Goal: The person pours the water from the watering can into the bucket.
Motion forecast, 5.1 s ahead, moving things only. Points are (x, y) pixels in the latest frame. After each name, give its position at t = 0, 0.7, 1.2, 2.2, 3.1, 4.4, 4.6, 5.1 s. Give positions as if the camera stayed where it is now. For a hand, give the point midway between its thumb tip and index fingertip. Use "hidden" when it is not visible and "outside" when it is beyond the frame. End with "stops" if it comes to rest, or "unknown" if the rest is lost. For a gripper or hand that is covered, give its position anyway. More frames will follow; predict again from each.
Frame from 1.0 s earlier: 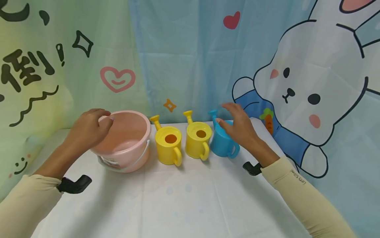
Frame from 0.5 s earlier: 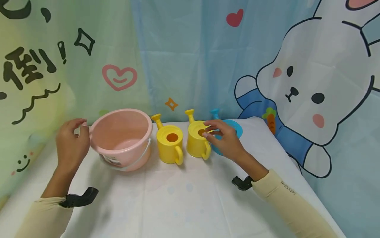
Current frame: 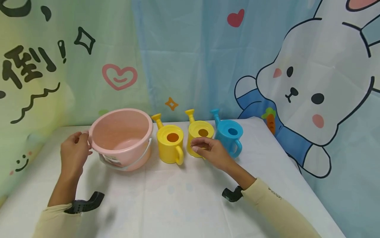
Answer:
yellow watering can: (170, 145) (170, 145) (170, 145) (170, 144) (174, 136) (179, 133) stops
left hand: (92, 130) (99, 133) stops
right hand: (197, 144) (188, 149) (185, 152) (182, 153) (190, 145) (200, 138) (200, 137) (199, 133)

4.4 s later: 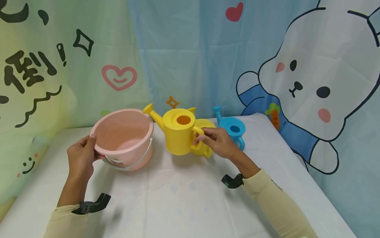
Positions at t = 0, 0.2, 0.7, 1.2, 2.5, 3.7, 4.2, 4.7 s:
yellow watering can: (179, 132) (178, 133) (177, 133) (178, 130) (178, 123) (177, 118) (176, 117) (175, 115)
right hand: (201, 137) (201, 136) (200, 132) (201, 126) (196, 115) (192, 105) (189, 104) (186, 102)

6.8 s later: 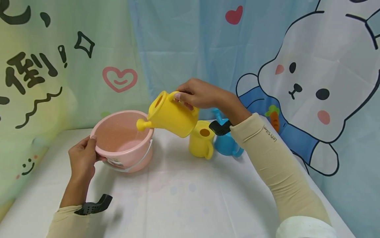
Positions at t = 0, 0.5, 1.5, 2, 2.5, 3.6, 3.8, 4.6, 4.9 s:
right hand: (182, 102) (181, 102) (179, 101) (179, 100) (178, 100) (176, 98) stops

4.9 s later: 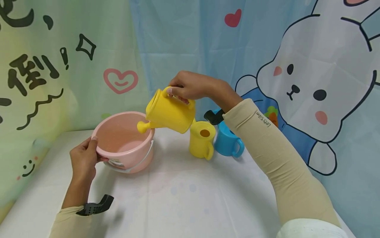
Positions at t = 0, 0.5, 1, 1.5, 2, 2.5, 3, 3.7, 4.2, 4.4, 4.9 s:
right hand: (175, 98) (174, 98) (174, 98) (175, 97) (173, 97) (172, 98) (173, 97) (173, 99) (175, 100) (177, 101) (184, 106)

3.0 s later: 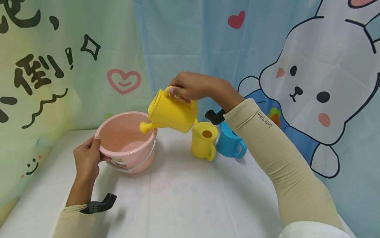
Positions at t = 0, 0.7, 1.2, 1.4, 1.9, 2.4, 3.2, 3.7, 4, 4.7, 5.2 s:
yellow watering can: (173, 111) (171, 112) (173, 113) (173, 115) (175, 118) (178, 123) (177, 128) (182, 127) (185, 123) (178, 128) (174, 135)
right hand: (176, 98) (177, 99) (179, 100) (181, 102) (187, 107) (195, 114) (198, 121) (203, 121) (204, 122) (193, 131) (188, 138)

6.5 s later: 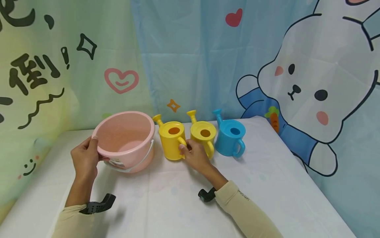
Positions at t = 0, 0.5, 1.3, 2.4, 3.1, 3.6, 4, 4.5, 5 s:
right hand: (186, 146) (185, 151) (188, 149) (218, 141) (212, 147) (210, 148) (212, 147) stops

